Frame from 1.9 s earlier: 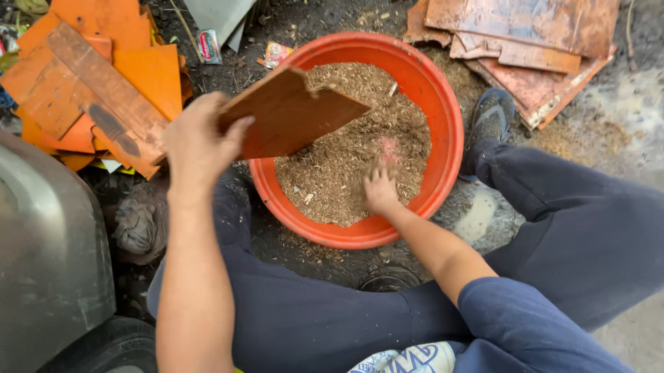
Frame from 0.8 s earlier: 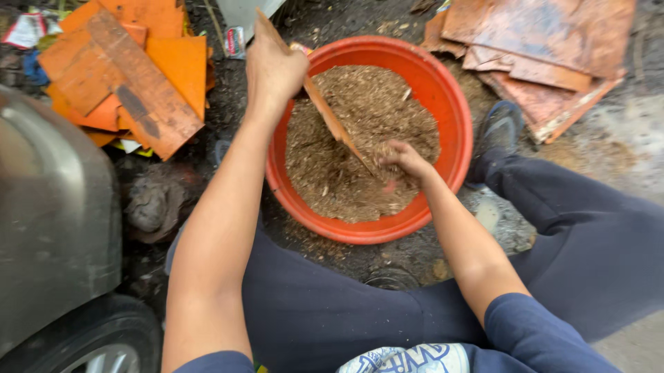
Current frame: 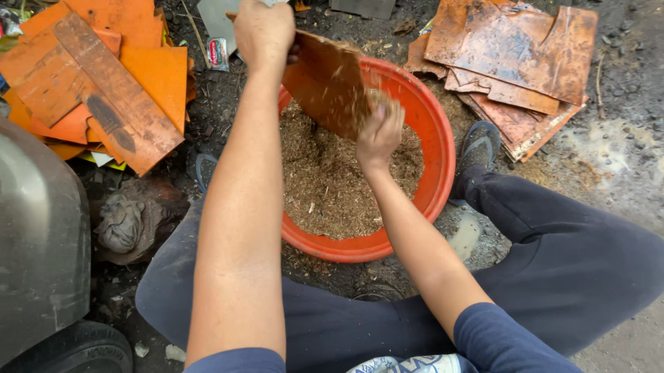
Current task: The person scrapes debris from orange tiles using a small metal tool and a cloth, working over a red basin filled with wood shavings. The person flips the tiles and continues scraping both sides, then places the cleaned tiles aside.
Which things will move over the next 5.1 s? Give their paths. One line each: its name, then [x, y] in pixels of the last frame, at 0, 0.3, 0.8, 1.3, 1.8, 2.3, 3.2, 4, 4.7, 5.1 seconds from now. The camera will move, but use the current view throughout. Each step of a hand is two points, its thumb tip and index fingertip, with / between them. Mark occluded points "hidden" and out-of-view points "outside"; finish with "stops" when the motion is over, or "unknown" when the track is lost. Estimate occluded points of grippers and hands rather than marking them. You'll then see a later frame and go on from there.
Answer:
notched orange tile: [324, 83] [315, 90] [307, 70] [306, 87] [312, 85] [314, 89] [318, 99] [289, 144] [266, 152] [308, 140]
left hand: [275, 5]/[275, 14] [252, 13]/[259, 26] [240, 4]/[249, 21] [228, 13]/[241, 34] [239, 18]/[246, 35] [246, 21]/[253, 33] [251, 31]/[259, 40] [273, 128]/[260, 76] [241, 192]/[236, 153] [265, 178]/[272, 176]
right hand: [381, 109]/[376, 101] [385, 133]/[384, 132] [371, 113]/[383, 96] [357, 179]/[371, 155] [375, 204]/[376, 182] [395, 194]/[390, 187] [366, 183]/[373, 153] [339, 219]/[341, 198] [325, 116]/[330, 130] [233, 157]/[239, 153]

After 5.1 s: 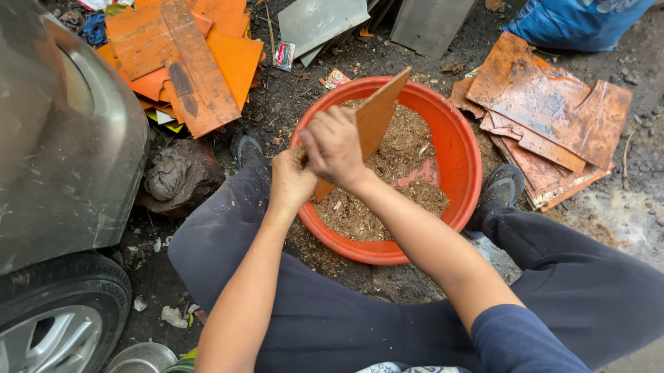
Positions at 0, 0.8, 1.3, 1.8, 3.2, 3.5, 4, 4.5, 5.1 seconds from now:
notched orange tile: [363, 130] [355, 117] [362, 95] [360, 101] [370, 105] [380, 106] [374, 122] [358, 130] [365, 127]
left hand: [318, 154]/[324, 155] [330, 123]/[330, 114] [331, 105]/[330, 97] [336, 105]/[333, 99] [341, 107]/[331, 94] [357, 106]/[348, 105] [346, 115]/[337, 120] [367, 101]/[346, 108] [296, 109]/[288, 121]
right hand: [306, 122]/[310, 122] [403, 61]/[395, 55] [346, 210]/[356, 189] [397, 67]/[395, 61] [423, 122]/[416, 123] [422, 36]/[402, 52] [399, 94]/[386, 97] [401, 111]/[389, 110] [496, 107]/[491, 105]

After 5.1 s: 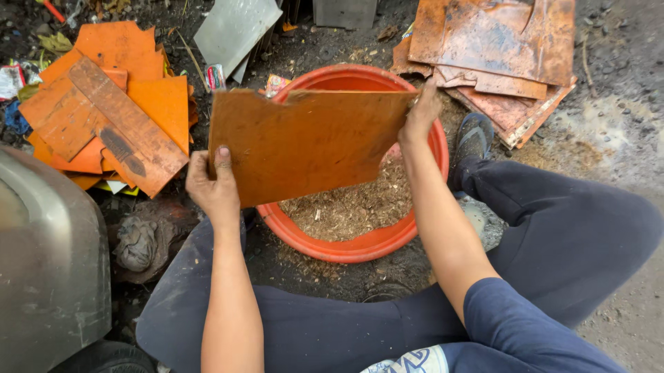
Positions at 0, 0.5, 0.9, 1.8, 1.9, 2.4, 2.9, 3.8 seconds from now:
notched orange tile: [306, 142] [336, 153] [325, 154] [329, 155] [319, 149] [310, 148] [265, 123] [306, 148]
left hand: [224, 151]/[223, 163] [300, 166]/[277, 138] [299, 165]/[302, 148] [304, 155]/[303, 138] [301, 152]/[300, 135] [286, 143]/[277, 129] [209, 136]/[196, 128] [276, 169]/[275, 174]
right hand: [433, 81]/[429, 79] [348, 93]/[350, 107] [299, 128]/[304, 132] [394, 106]/[388, 106] [375, 118]/[369, 111] [375, 157]/[382, 133] [365, 165]/[358, 153] [373, 170]/[372, 156]

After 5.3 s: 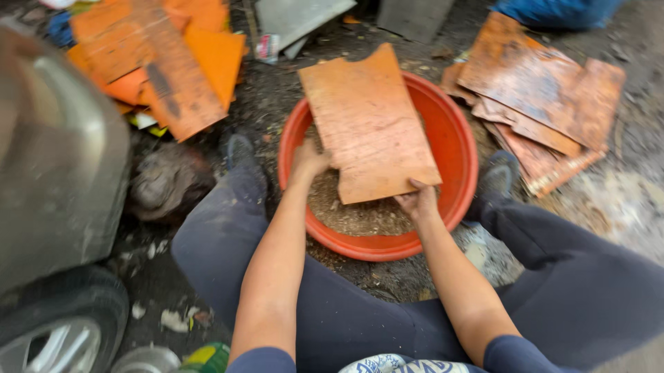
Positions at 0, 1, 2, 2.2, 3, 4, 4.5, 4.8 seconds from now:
notched orange tile: [368, 126] [371, 133] [376, 123] [375, 123] [360, 137] [357, 124] [360, 128] [359, 131]
grey cloth rag: [151, 184] [177, 159] [339, 85] [352, 120] [366, 174] [414, 174] [342, 74] [365, 80]
left hand: [332, 150]/[311, 137] [182, 173]/[171, 157] [336, 101]/[336, 90] [349, 137]/[349, 127] [355, 175]/[356, 172] [403, 188]/[408, 179] [339, 82]/[336, 73] [362, 97]/[361, 86]
right hand: [412, 176]/[411, 167] [428, 181]/[411, 172] [432, 170]/[414, 162] [432, 173]/[411, 167] [421, 189]/[402, 181] [438, 175]/[411, 168] [432, 173]/[400, 162] [434, 170]/[416, 160]

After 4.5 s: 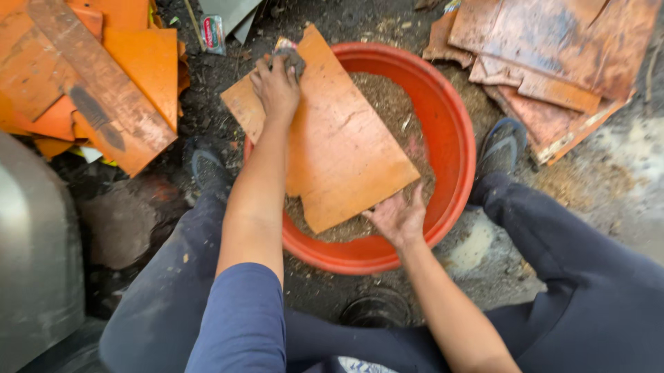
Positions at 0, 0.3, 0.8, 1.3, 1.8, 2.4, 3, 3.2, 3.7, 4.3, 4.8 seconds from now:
notched orange tile: [324, 133] [327, 128] [321, 113] [325, 114] [322, 122] [326, 129] [344, 107] [343, 102] [373, 59] [341, 113] [343, 98]
grey cloth rag: [287, 62] [319, 68] [422, 143] [357, 196] [338, 156] [254, 155] [283, 31] [344, 20] outside [256, 92] [286, 93]
left hand: [290, 70]/[283, 58] [322, 85]/[319, 71] [417, 159]/[420, 148] [351, 206]/[356, 194] [344, 174]/[345, 153] [252, 167]/[256, 154] [290, 42]/[285, 29] [355, 33]/[355, 16] outside [246, 83]/[242, 77] [286, 101]/[281, 87]
right hand: [419, 181]/[380, 168] [424, 167]/[402, 153] [423, 167]/[396, 150] [425, 164]/[398, 148] [413, 162]/[394, 149] [393, 166]/[389, 162] [383, 176]/[387, 166] [389, 174]/[393, 164] [416, 123]/[425, 111] [382, 200]/[369, 176] [397, 166]/[409, 158]

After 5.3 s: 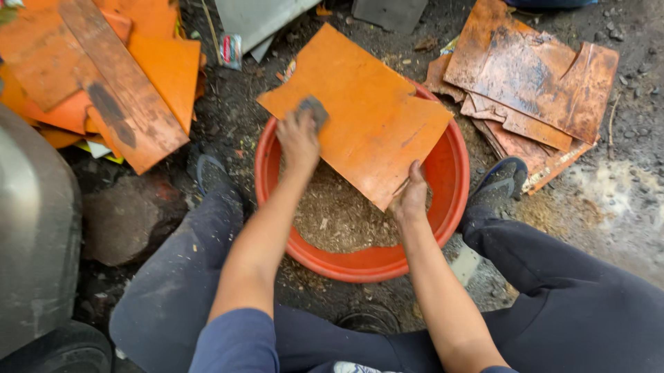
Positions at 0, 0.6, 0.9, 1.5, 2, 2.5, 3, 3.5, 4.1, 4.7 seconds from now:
notched orange tile: [357, 114] [361, 122] [362, 128] [354, 125] [359, 137] [348, 107] [363, 126] [317, 103] outside outside
grey cloth rag: [311, 112] [375, 163] [304, 66] [418, 169] [331, 44] [426, 142] [340, 137] [285, 163] [43, 76] [92, 154]
left hand: [310, 128]/[310, 116] [368, 166]/[371, 148] [306, 72]/[302, 59] [409, 181]/[416, 172] [337, 53]/[337, 40] [427, 159]/[435, 149] [340, 134]/[336, 119] [287, 175]/[297, 168] [73, 102]/[42, 66] [88, 154]/[83, 141]
right hand: [416, 166]/[402, 152] [408, 176]/[386, 169] [407, 185]/[389, 175] [396, 192]/[390, 179] [386, 216]/[384, 193] [386, 190]/[381, 179] [386, 179]/[386, 155] [359, 165]/[360, 143] [122, 139]/[130, 128] [389, 162]/[387, 153]

